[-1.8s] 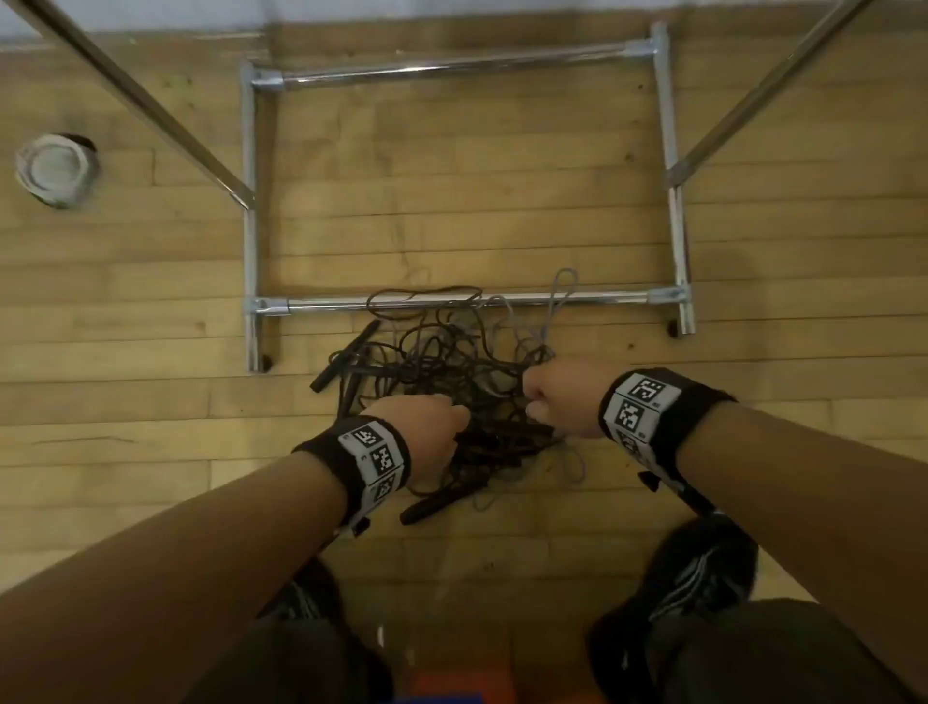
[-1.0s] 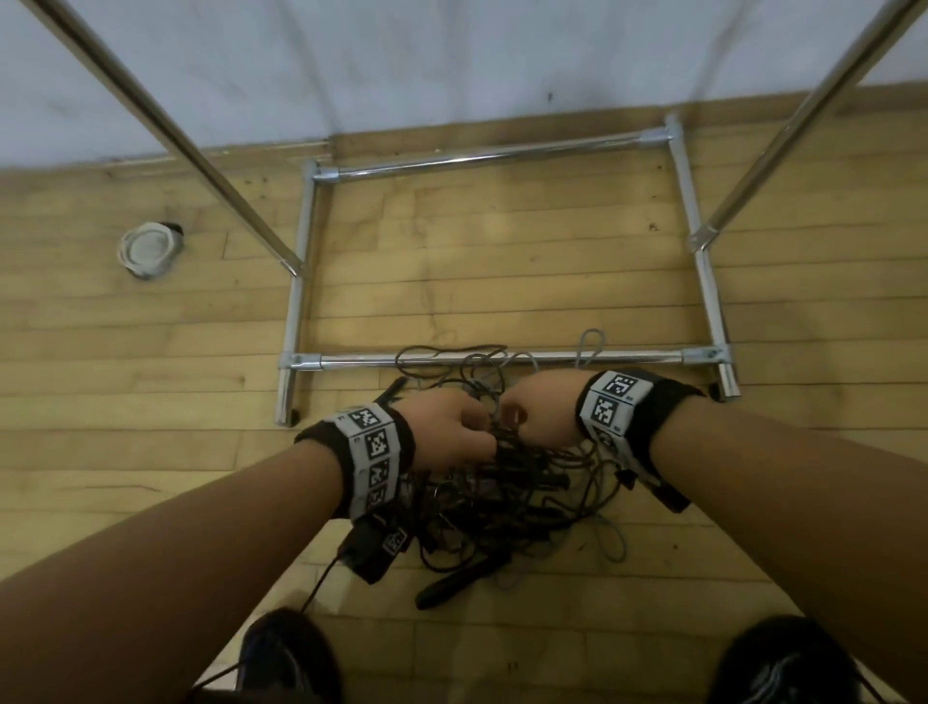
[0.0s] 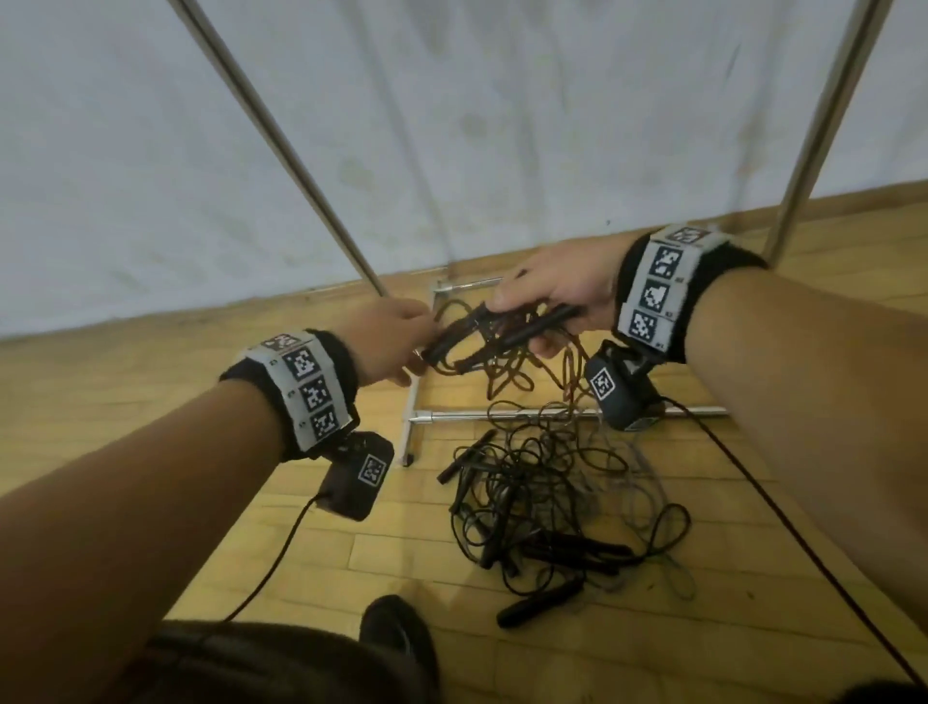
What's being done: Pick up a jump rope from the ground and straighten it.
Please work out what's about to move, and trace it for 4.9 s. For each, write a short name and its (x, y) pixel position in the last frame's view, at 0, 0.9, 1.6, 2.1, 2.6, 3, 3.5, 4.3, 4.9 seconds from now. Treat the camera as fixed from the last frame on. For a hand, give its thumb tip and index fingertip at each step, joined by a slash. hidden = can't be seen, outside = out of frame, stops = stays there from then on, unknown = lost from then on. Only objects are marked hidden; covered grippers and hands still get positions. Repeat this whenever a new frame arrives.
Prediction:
brown jump rope with black handles: (496, 341) (531, 328) (504, 190) (428, 205) (502, 222) (447, 223) (535, 339) (498, 187) (520, 334)
left hand: (437, 324)/(447, 343) (531, 305)/(528, 320) (486, 235)/(475, 251) (242, 56)/(270, 124) (515, 230)/(508, 264) (315, 125)/(313, 160) (471, 250)/(494, 232) (424, 128)/(414, 164) (390, 214)/(389, 203)
right hand: (486, 304)/(494, 329) (537, 344)/(542, 360) (493, 232)/(501, 250) (587, 334)/(595, 372) (522, 227)/(521, 255) (572, 322)/(591, 346) (569, 267)/(577, 300) (571, 239)/(574, 268) (657, 313)/(676, 339)

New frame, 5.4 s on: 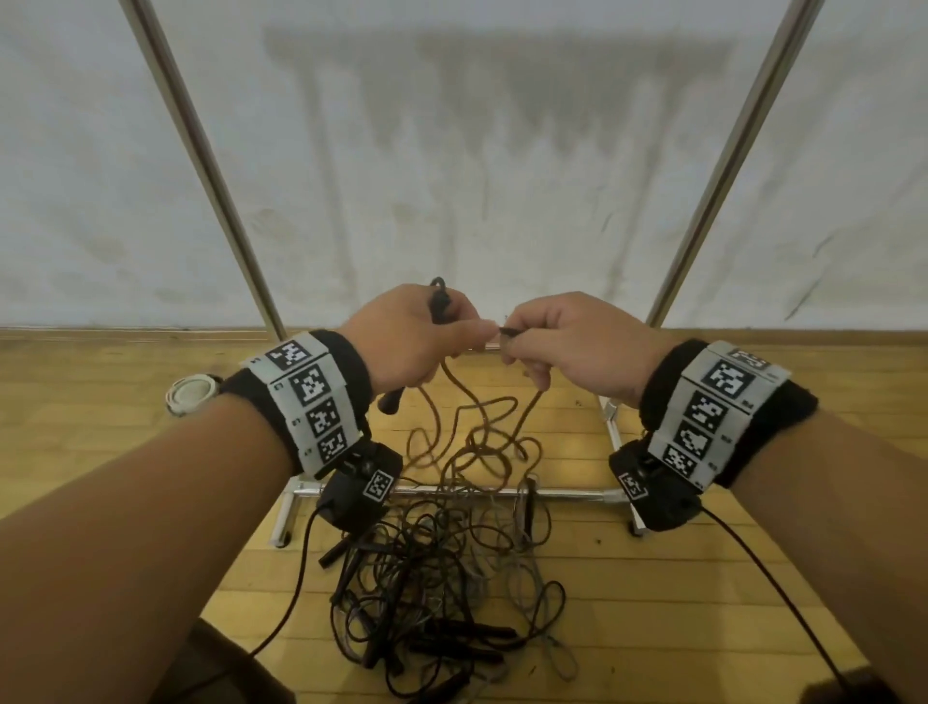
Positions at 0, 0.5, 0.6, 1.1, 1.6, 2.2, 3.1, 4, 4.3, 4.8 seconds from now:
brown jump rope with black handles: (478, 414) (482, 357) (478, 364) (506, 363) (525, 386) (413, 397) (431, 403) (439, 287) (438, 315) (444, 408)
left hand: (494, 321)/(475, 347) (396, 223)/(392, 260) (393, 231)/(390, 266) (392, 329)/(396, 300) (441, 340)/(442, 312) (352, 250)/(352, 261) (381, 374)/(418, 332) (325, 218)/(334, 244) (292, 245)/(305, 254) (485, 341)/(485, 347)
right hand: (503, 346)/(499, 364) (543, 356)/(546, 377) (547, 369)/(552, 388) (558, 297)/(548, 320) (549, 235)/(527, 265) (521, 357)/(537, 395) (516, 334)/(514, 349) (547, 344)/(563, 382) (582, 379)/(604, 415) (491, 323)/(496, 352)

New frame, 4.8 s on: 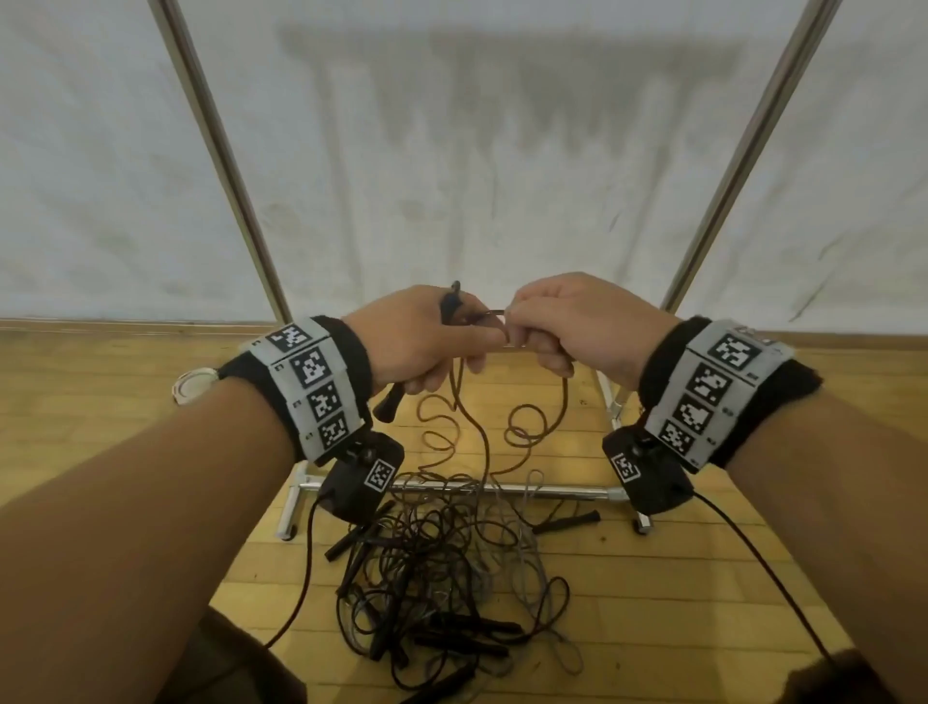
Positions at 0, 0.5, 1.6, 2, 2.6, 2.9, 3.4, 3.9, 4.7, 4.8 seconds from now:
brown jump rope with black handles: (461, 399) (460, 301) (450, 384) (441, 292) (506, 409) (462, 370) (450, 339) (495, 431) (481, 399) (493, 401)
left hand: (504, 334)/(502, 340) (377, 246)/(373, 276) (445, 244)/(440, 283) (304, 206)/(307, 227) (530, 346)/(527, 365) (486, 252)/(479, 286) (332, 240)/(327, 247) (507, 394)/(490, 372) (499, 379)/(485, 393) (488, 322)/(479, 346)
right hand: (509, 316)/(514, 345) (557, 348)/(564, 379) (524, 311)/(527, 342) (587, 379)/(600, 410) (528, 327)/(538, 365) (537, 300)/(531, 332) (605, 414)/(621, 443) (518, 330)/(519, 354) (494, 379)/(461, 337) (477, 353)/(456, 325)

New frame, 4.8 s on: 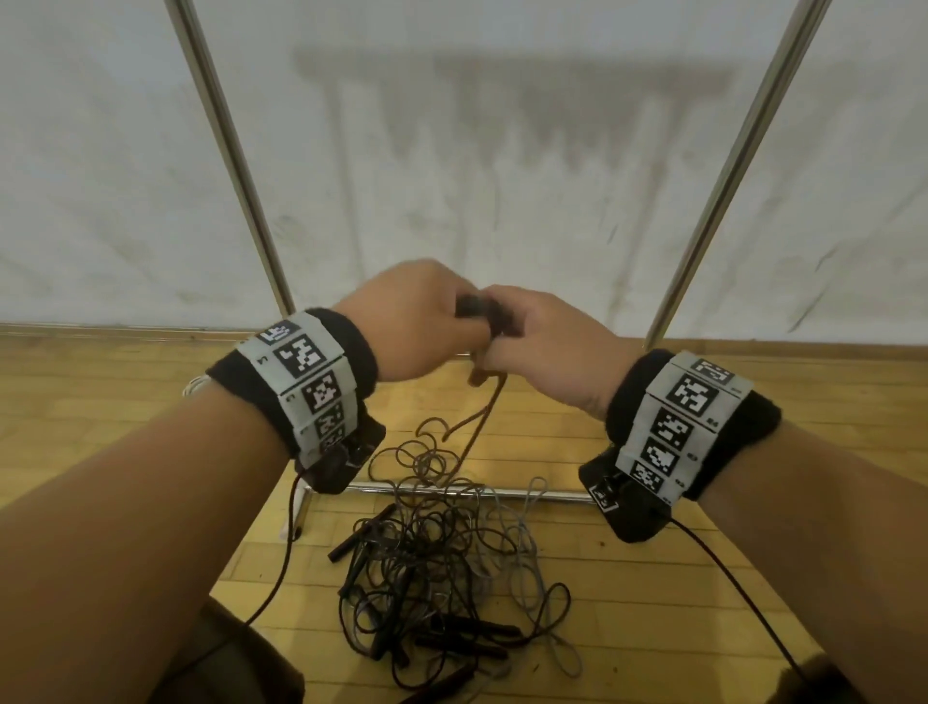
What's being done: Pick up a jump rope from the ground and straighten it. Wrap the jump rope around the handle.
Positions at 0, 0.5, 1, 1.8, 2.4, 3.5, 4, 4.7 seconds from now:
brown jump rope with black handles: (490, 399) (433, 279) (510, 337) (521, 298) (525, 367) (511, 313) (498, 324) (491, 373)
left hand: (486, 325)/(477, 347) (274, 183)/(282, 183) (363, 266)/(379, 254) (478, 198)/(481, 225) (448, 320)/(462, 301) (483, 291)/(514, 276) (458, 249)/(467, 227) (501, 415)/(487, 401)
right hand: (475, 354)/(456, 328) (545, 367)/(548, 391) (633, 304)/(629, 331) (549, 349)/(550, 372) (683, 393)/(692, 413) (501, 346)/(497, 358) (515, 303)/(495, 350) (491, 335)/(499, 365)

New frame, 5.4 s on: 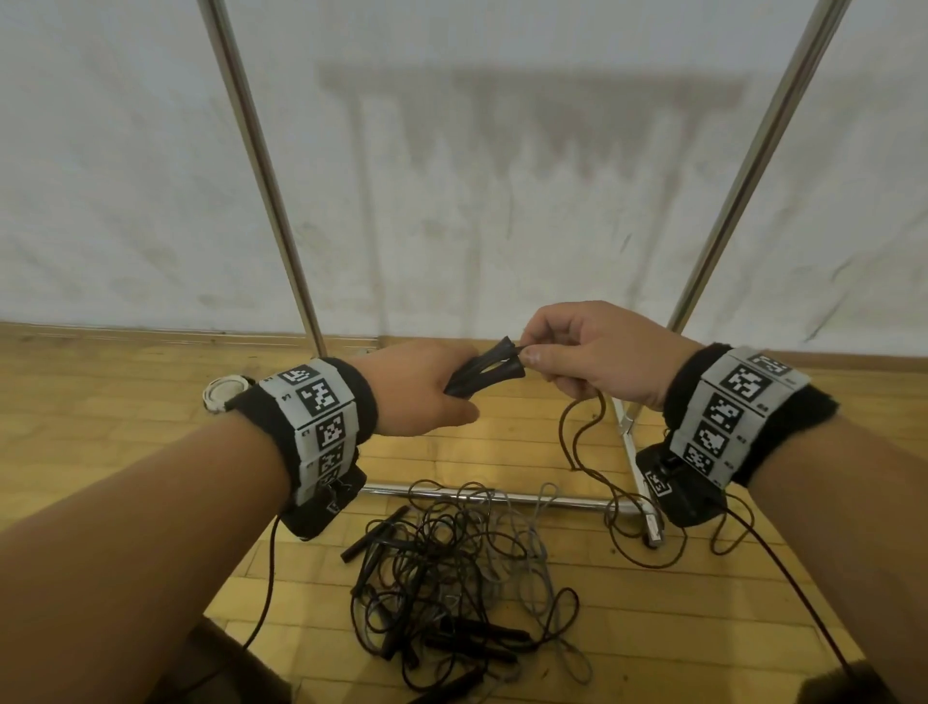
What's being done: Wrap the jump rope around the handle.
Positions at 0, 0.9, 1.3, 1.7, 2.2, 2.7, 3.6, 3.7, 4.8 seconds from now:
brown jump rope with black handles: (490, 369) (478, 335) (504, 397) (552, 420) (465, 301) (513, 403) (459, 293) (459, 320) (502, 325)
left hand: (480, 404)/(473, 384) (484, 348)/(450, 365) (493, 410)/(472, 395) (552, 448)/(531, 428) (455, 325)/(441, 331) (479, 410)/(486, 399) (442, 319)/(440, 321) (440, 339)/(438, 339) (475, 342)/(472, 337)
right hand: (525, 356)/(524, 363) (521, 374)/(520, 383) (524, 373)/(512, 364) (533, 358)/(539, 371) (515, 366)/(522, 413) (545, 355)/(557, 375) (510, 390)/(512, 424) (506, 402)/(517, 424) (519, 370)/(525, 411)

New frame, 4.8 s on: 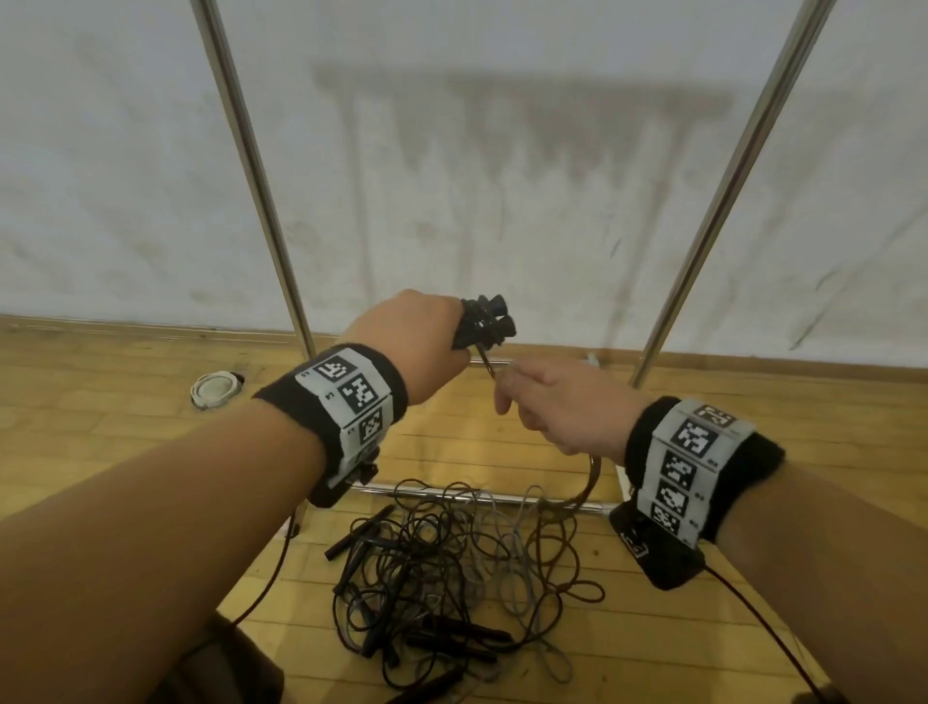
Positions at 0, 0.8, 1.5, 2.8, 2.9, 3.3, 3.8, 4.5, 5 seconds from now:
brown jump rope with black handles: (484, 325) (530, 453) (469, 304) (481, 375) (482, 343) (476, 321) (540, 441) (486, 328) (480, 316)
left hand: (457, 342)/(454, 336) (503, 441)/(511, 412) (483, 308)/(507, 330) (485, 400)/(491, 397) (481, 369)/(485, 365) (488, 290)/(484, 338) (528, 472)/(518, 464) (481, 355)/(479, 357) (493, 287)/(495, 328)
right hand: (500, 370)/(505, 411) (519, 418)/(504, 429) (471, 327)/(474, 337) (494, 375)/(512, 402) (501, 362)/(502, 389) (524, 354)/(520, 384) (537, 426)/(538, 436) (508, 354)/(511, 376) (509, 365)/(520, 396)

